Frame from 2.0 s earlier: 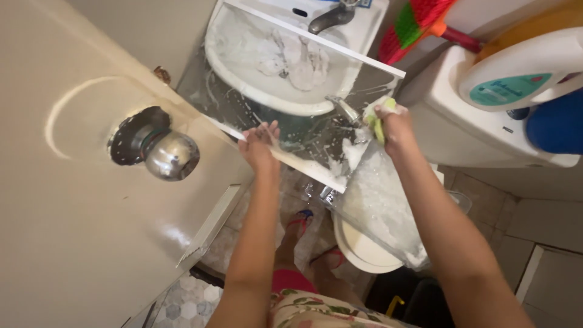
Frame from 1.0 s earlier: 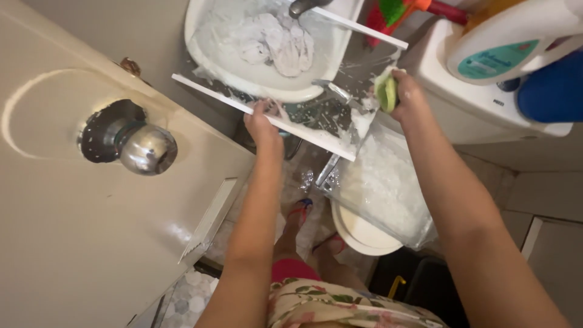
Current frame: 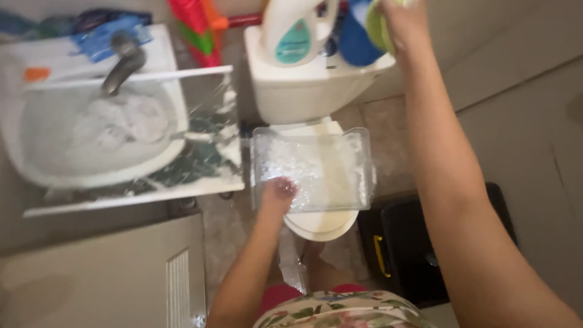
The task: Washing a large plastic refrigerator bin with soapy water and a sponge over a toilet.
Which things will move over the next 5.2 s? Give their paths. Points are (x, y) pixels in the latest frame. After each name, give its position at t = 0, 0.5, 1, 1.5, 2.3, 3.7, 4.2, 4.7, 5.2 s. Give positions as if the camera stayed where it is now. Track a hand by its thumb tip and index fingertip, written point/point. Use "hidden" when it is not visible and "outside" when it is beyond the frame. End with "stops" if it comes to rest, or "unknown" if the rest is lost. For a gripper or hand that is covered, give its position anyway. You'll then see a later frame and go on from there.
round yellow-green sponge: (380, 25) (386, 21) (393, 17) (346, 129) (408, 180) (443, 181) (415, 190) (392, 194) (394, 203)
clear plastic refrigerator bin: (312, 169) (312, 169) (312, 169) (313, 168) (315, 176) (376, 134) (367, 161) (313, 178) (308, 196)
left hand: (277, 178)/(280, 178) (362, 48)/(356, 47) (354, 61)/(345, 58) (288, 161)/(290, 164) (271, 177)/(266, 180) (391, 156)/(394, 151) (368, 176)/(366, 178) (302, 191)/(298, 198) (273, 209)/(273, 208)
right hand: (380, 3)/(381, 4) (366, 39)/(364, 34) (391, 14)/(386, 11) (356, 127)/(352, 119) (415, 180)/(412, 173) (452, 183)/(447, 174) (423, 190)/(416, 182) (400, 192)/(394, 187) (405, 196)/(399, 190)

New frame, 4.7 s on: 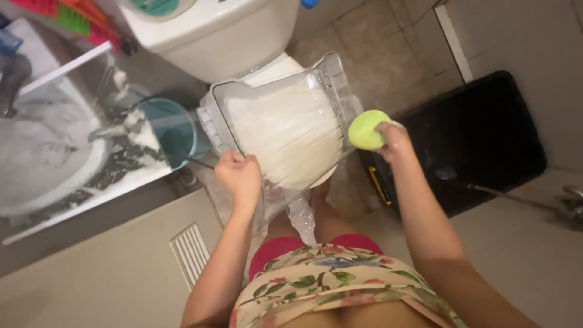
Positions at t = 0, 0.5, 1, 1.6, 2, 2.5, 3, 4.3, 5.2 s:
round yellow-green sponge: (369, 129) (376, 138) (344, 165) (341, 129) (352, 95) (298, 96) (289, 87) (305, 95) (250, 53)
clear plastic refrigerator bin: (281, 132) (282, 155) (295, 138) (300, 129) (305, 142) (294, 149) (289, 137) (273, 116) (273, 112)
left hand: (248, 158)/(245, 166) (239, 177)/(238, 177) (264, 188)/(261, 191) (286, 198)/(280, 183) (285, 139)/(288, 159) (249, 126)/(263, 147) (230, 123)/(242, 147) (209, 104)/(215, 113) (208, 97)/(213, 110)
right hand: (377, 125)/(371, 120) (386, 128)/(380, 123) (329, 135)/(332, 135) (321, 97)/(326, 94) (349, 49)/(345, 63) (309, 96)/(304, 83) (293, 90)/(294, 77) (301, 102)/(309, 90) (240, 44)/(243, 45)

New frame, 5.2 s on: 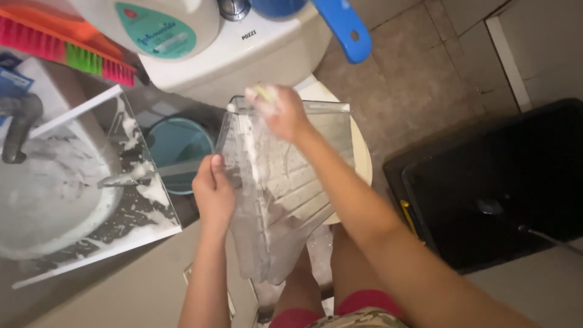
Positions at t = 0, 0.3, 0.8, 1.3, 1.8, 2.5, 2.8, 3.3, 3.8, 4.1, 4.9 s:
round yellow-green sponge: (263, 97) (324, 90) (282, 133) (340, 170) (323, 131) (269, 142) (254, 222) (268, 222) (286, 148) (291, 242) (380, 226)
clear plastic refrigerator bin: (284, 180) (278, 172) (277, 174) (283, 179) (272, 189) (272, 218) (262, 187) (272, 188) (284, 211) (285, 197) (284, 164)
left hand: (216, 156)/(222, 165) (207, 155)/(214, 166) (210, 152)/(217, 164) (216, 159)/(222, 170) (208, 170)/(215, 179) (228, 170)/(238, 175) (225, 159)/(241, 163) (235, 155)/(255, 162) (257, 164)/(266, 165) (257, 162)/(267, 160) (242, 159)/(241, 144)
right hand: (252, 90)/(256, 88) (316, 90)/(320, 84) (278, 128)/(275, 110) (336, 172)/(339, 158) (318, 139)/(326, 125) (269, 183)/(249, 161) (267, 257)/(250, 228) (266, 258)/(247, 227) (274, 192)/(272, 153) (288, 276)/(280, 240) (367, 234)/(363, 222)

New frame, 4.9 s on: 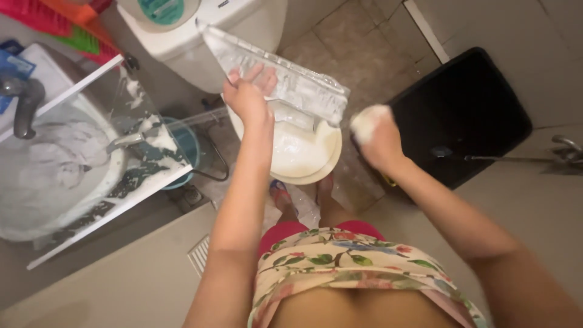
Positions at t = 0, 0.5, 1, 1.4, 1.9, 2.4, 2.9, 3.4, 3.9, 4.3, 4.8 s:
round yellow-green sponge: (366, 124) (374, 70) (372, 59) (374, 59) (372, 52) (347, 73) (329, 87) (332, 75) (375, 54) (373, 59) (385, 104)
clear plastic refrigerator bin: (281, 80) (303, 87) (308, 85) (301, 84) (306, 81) (299, 83) (279, 89) (292, 105) (292, 129) (294, 125) (302, 120)
left hand: (245, 75)/(242, 67) (291, 105)/(289, 130) (309, 55)/(305, 47) (333, 57)/(327, 41) (338, 91)/(338, 33) (305, 101)/(303, 59) (271, 114)/(262, 66) (239, 137)/(219, 105) (233, 159)/(217, 138) (227, 160)/(225, 152) (232, 163)/(228, 152)
right hand: (356, 134)/(352, 125) (354, 72)/(367, 57) (348, 71)/(355, 53) (350, 69)/(358, 51) (349, 68)/(355, 50) (337, 88)/(331, 83) (331, 89)/(334, 77) (333, 79)/(327, 68) (370, 64)/(368, 50) (381, 56)/(375, 53) (399, 96)/(389, 94)

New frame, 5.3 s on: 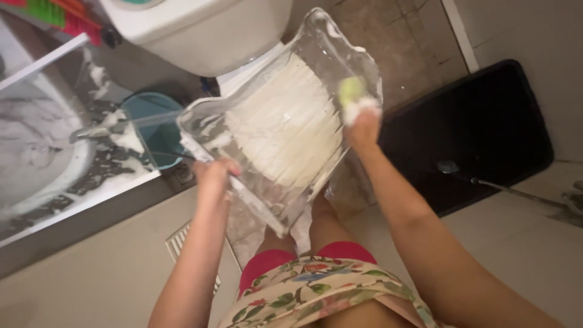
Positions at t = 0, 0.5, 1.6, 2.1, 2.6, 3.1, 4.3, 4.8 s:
round yellow-green sponge: (353, 96) (232, 129) (273, 136) (286, 171) (261, 179) (255, 121) (271, 87) (233, 79)
clear plastic refrigerator bin: (282, 123) (295, 132) (236, 105) (243, 127) (242, 121) (234, 110) (237, 94) (245, 90)
left hand: (228, 164)/(225, 159) (249, 168)/(228, 154) (251, 93)/(193, 69) (275, 91)/(255, 101) (259, 86)/(245, 98) (242, 84)/(230, 103) (246, 86)/(237, 106) (244, 87)/(238, 104)
right hand: (351, 113)/(359, 96) (239, 129)/(235, 116) (262, 136)/(263, 126) (279, 135)/(273, 135) (264, 171)/(257, 161) (247, 124)/(241, 116) (270, 94)/(269, 92) (259, 87)/(266, 75)

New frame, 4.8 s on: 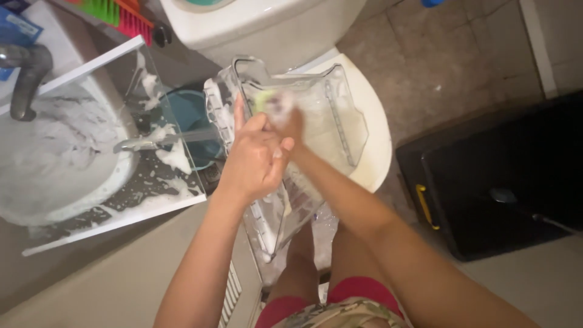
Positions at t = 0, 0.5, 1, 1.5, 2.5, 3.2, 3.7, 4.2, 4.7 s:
round yellow-green sponge: (270, 103) (286, 188) (313, 217) (303, 211) (403, 236) (436, 208) (392, 185) (340, 180) (404, 212)
clear plastic refrigerator bin: (287, 146) (296, 155) (305, 163) (321, 156) (352, 179) (359, 181) (388, 195) (373, 216) (338, 171)
left hand: (287, 145)/(278, 159) (288, 129)/(280, 149) (300, 133)/(295, 146) (294, 196)/(254, 163) (309, 175)/(310, 173) (312, 176)/(322, 176) (307, 158)/(312, 148) (295, 152)/(295, 139) (257, 107)/(259, 102)
right hand: (296, 113)/(304, 100) (289, 182)/(285, 161) (313, 229)/(306, 209) (302, 217)/(302, 203) (409, 259)/(419, 252) (418, 193)/(414, 189) (374, 199)/(363, 183) (349, 187)/(321, 160) (402, 214)/(387, 194)

